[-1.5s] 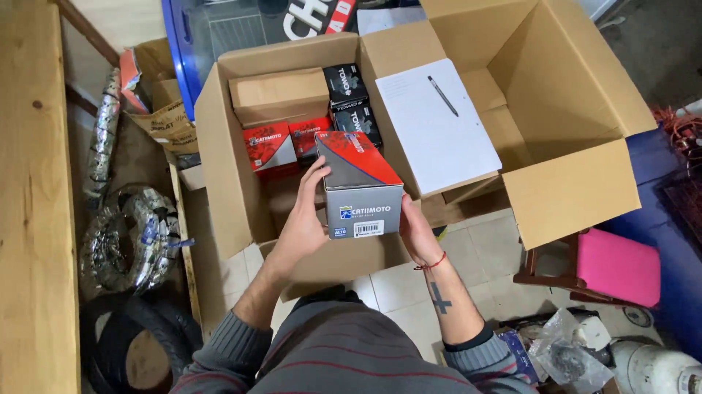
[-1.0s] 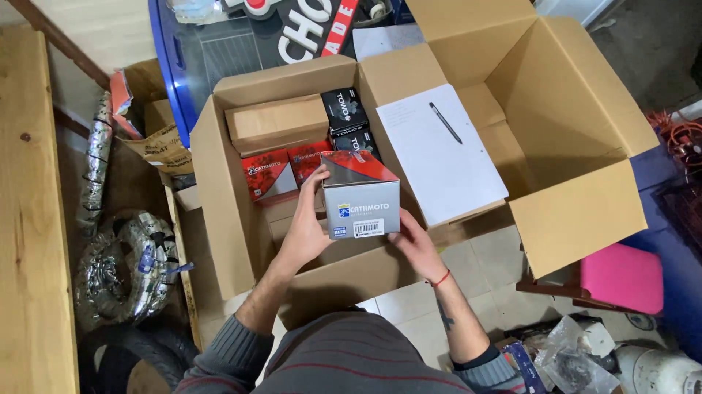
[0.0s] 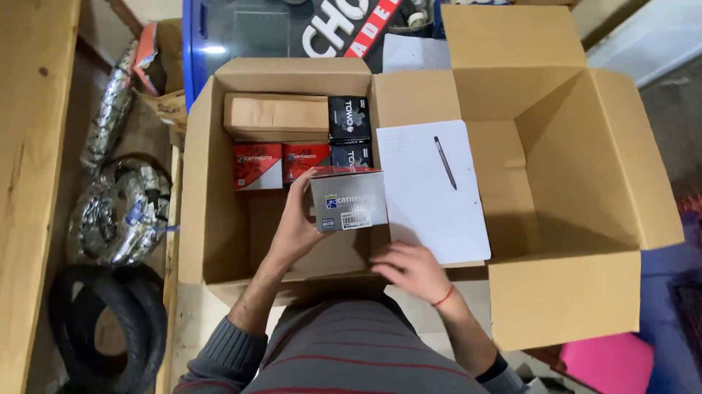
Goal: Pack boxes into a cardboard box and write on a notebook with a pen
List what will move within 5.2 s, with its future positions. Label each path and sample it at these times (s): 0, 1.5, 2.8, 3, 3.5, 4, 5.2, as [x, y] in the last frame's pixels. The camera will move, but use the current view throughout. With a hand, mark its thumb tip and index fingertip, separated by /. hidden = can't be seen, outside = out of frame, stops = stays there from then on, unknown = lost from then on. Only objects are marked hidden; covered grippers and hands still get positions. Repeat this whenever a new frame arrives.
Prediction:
gray and red Catimoto box: [349, 199] [355, 222] [359, 212] stops
left hand: [338, 231]/[317, 171] [349, 249]/[329, 208] [321, 210]/[328, 196] [340, 223]/[349, 215] [425, 256]/[436, 232] [430, 269]/[440, 230] [430, 269]/[439, 232]
right hand: [375, 266]/[373, 262] [373, 232]/[383, 221] [410, 226]/[410, 217] [430, 217]/[428, 207] [449, 173]/[446, 162] [451, 177]/[448, 161] [428, 153]/[426, 150]

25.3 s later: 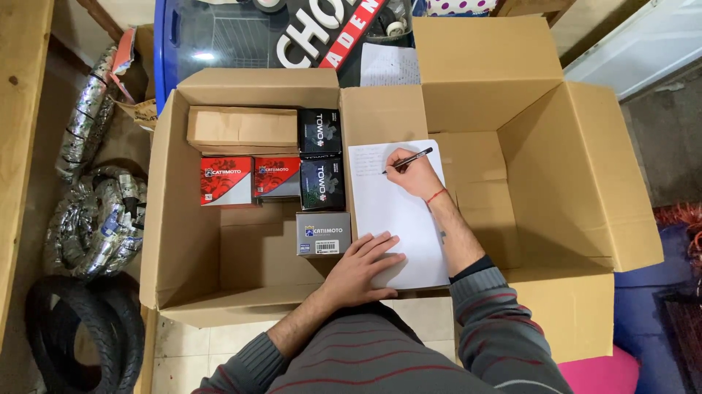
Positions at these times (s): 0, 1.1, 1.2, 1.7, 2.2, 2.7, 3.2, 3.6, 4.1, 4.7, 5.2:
black pen: [408, 161] [410, 160] [411, 160] [411, 160] [411, 159] [414, 158] [417, 154] [422, 158] [419, 161] [419, 160] [403, 161]
left hand: [397, 295]/[404, 258] [396, 295]/[404, 258] [396, 295]/[404, 258] [396, 294]/[404, 258] [396, 295]/[404, 258] [395, 294]/[403, 258] [395, 295]/[403, 258] [396, 294]/[403, 258] [396, 294]/[403, 258] [395, 294]/[403, 258] [383, 284]/[388, 241]
right hand: [386, 169]/[386, 164] [388, 168]/[388, 164] [388, 168]/[388, 164] [390, 169]/[389, 164] [390, 168]/[390, 164] [392, 166]/[391, 164] [394, 161]/[392, 158] [400, 164]/[399, 161] [396, 167]/[396, 164] [396, 166]/[396, 162] [395, 178]/[414, 188]

